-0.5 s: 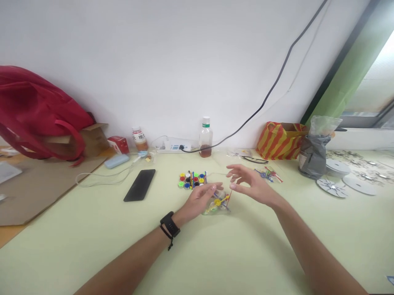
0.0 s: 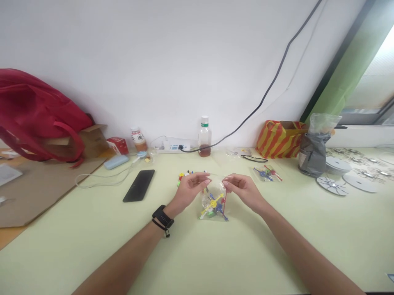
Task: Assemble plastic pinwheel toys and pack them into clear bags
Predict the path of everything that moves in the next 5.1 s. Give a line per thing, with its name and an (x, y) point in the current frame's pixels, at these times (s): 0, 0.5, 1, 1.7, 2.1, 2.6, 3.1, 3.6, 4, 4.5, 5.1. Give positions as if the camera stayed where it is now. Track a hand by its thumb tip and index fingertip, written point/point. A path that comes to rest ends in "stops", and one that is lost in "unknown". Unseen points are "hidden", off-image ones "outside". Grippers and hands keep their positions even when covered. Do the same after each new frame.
clear bag of colorful pinwheel parts: (214, 202) (213, 203) (213, 205) (217, 193) (214, 191) (217, 193) (221, 192) (221, 193) (220, 193) (213, 194) (216, 195)
red pinwheel stick with hub: (223, 201) (220, 201) (220, 202) (221, 193) (221, 188) (224, 189) (227, 191) (230, 192) (229, 189) (229, 172) (215, 176)
left hand: (210, 182)/(211, 178) (207, 181)/(207, 178) (206, 177)/(205, 184) (212, 174)/(221, 172) (204, 173)/(213, 178) (209, 183)/(210, 185) (209, 181)/(211, 186) (211, 180)/(213, 186) (211, 179)/(213, 184) (209, 181)/(211, 184) (216, 182)/(209, 186)
right hand: (225, 183)/(224, 185) (223, 186)/(223, 184) (224, 189)/(219, 181) (231, 187)/(223, 181) (227, 191)/(222, 188) (236, 193)/(239, 196) (240, 186)/(243, 185) (241, 188)/(238, 191) (237, 181)/(223, 181) (238, 163)/(230, 160) (229, 169)/(225, 175)

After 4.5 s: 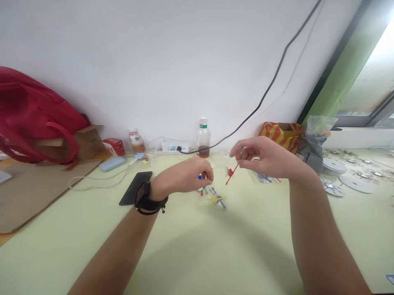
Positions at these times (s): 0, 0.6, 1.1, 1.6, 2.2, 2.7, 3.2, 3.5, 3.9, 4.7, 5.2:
red pinwheel stick with hub: (231, 174) (216, 178) (218, 172) (215, 175) (215, 174) (214, 173) (210, 171) (222, 163) (216, 158) (215, 171) (217, 177)
left hand: (211, 183)/(212, 186) (217, 184)/(210, 188) (212, 183)/(210, 186) (217, 176)/(213, 180) (212, 175)/(210, 182) (214, 176)/(209, 181) (210, 173)/(206, 180) (205, 172)/(209, 176) (206, 172)/(211, 175) (206, 177)/(206, 181) (208, 178)/(209, 182)
right hand: (241, 165)/(232, 162) (231, 171)/(227, 177) (230, 165)/(228, 166) (220, 168)/(216, 171) (222, 166)/(218, 169) (228, 166)/(226, 170) (219, 175)/(218, 181) (228, 161)/(229, 165) (220, 157)/(221, 158) (223, 175)/(220, 177) (224, 179)/(226, 186)

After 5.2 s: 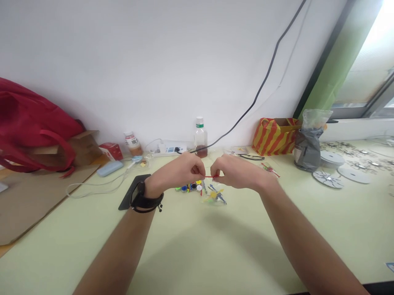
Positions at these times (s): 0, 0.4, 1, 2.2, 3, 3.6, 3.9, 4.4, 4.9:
clear bag of colorful pinwheel parts: (213, 194) (209, 195) (208, 190) (214, 197) (213, 202) (212, 195) (211, 198) (214, 218) (216, 217)
red pinwheel stick with hub: (213, 177) (211, 179) (210, 176) (213, 190) (213, 193) (214, 190) (214, 192) (214, 207) (214, 210)
left hand: (204, 178)/(205, 183) (200, 177)/(202, 180) (195, 175)/(198, 178) (211, 181)/(211, 184) (209, 181)/(211, 185) (211, 180)/(212, 169) (211, 181)/(211, 167) (214, 199)/(213, 202) (204, 191)/(206, 189)
right hand: (220, 178)/(223, 185) (218, 179)/(215, 185) (227, 175)/(223, 178) (219, 194)/(214, 195) (219, 199)/(212, 199) (223, 178)/(217, 174) (224, 189)/(217, 170) (222, 192)/(220, 188) (226, 189)/(221, 189)

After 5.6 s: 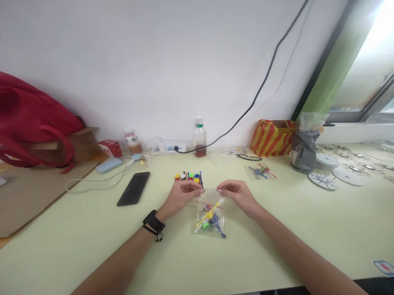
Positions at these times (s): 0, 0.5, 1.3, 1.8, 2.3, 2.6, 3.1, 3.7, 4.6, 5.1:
clear bag of colorful pinwheel parts: (209, 216) (210, 212) (208, 211) (210, 211) (209, 208) (211, 209) (209, 213) stops
left hand: (204, 191)/(203, 189) (204, 191)/(204, 185) (203, 189)/(204, 191) (204, 191)/(204, 189) (204, 191)/(205, 186) (204, 191)/(205, 191) (207, 195)/(208, 196) (206, 193)/(206, 196) (206, 195)/(207, 190) (208, 197)/(209, 195)
right hand: (219, 192)/(218, 189) (219, 191)/(218, 187) (218, 189)/(218, 191) (219, 190)/(217, 190) (218, 190)/(216, 189) (218, 189)/(216, 191) (216, 193)/(216, 194) (216, 195)/(214, 194) (216, 194)/(214, 194) (216, 196)/(215, 200)

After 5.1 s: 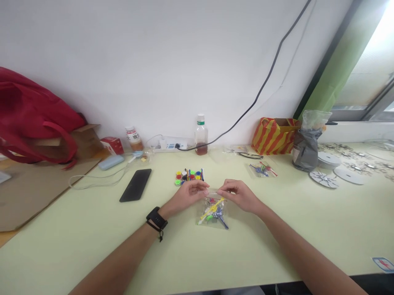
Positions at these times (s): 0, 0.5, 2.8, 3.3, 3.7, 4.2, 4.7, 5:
clear bag of colorful pinwheel parts: (212, 210) (215, 219) (271, 181) stops
red pinwheel stick with hub: (212, 201) (216, 209) hidden hidden hidden hidden hidden hidden
left hand: (209, 194)/(210, 192) (213, 202)/(210, 203) (204, 188)/(198, 197) (203, 187)/(197, 197) (193, 177)/(193, 184) (189, 179)/(191, 177) (198, 187)/(200, 184) (197, 184)/(200, 181)
right hand: (218, 192)/(216, 196) (224, 202)/(225, 207) unknown

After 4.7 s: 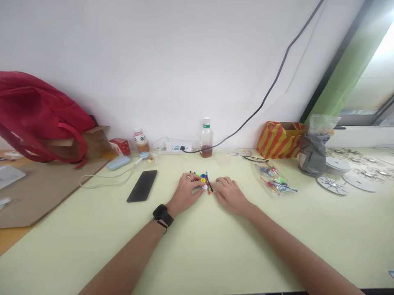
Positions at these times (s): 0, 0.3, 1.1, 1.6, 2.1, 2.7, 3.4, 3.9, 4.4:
white round pinwheel hub: (204, 187) (204, 184) (199, 177) (217, 194) (218, 193) (218, 198) (218, 195) (220, 197) (221, 199)
white pinwheel stick: hidden hidden hidden (232, 184) (228, 194) (224, 197) (219, 196) (222, 195) (221, 202)
left hand: (204, 189)/(207, 186) (204, 186)/(207, 184) (199, 179)/(198, 179) (221, 199)/(220, 193) (218, 198)/(221, 191) (222, 203)/(226, 197) (220, 200)/(218, 196) (219, 200)/(221, 197) (222, 201)/(223, 197)
right hand: (217, 191)/(211, 186) (214, 179)/(211, 179) (220, 174)/(216, 174) (229, 186)/(232, 188) (226, 194)/(226, 197) (222, 197)/(222, 202) (222, 196)/(219, 187) (225, 196)/(223, 194) (228, 190)/(224, 189)

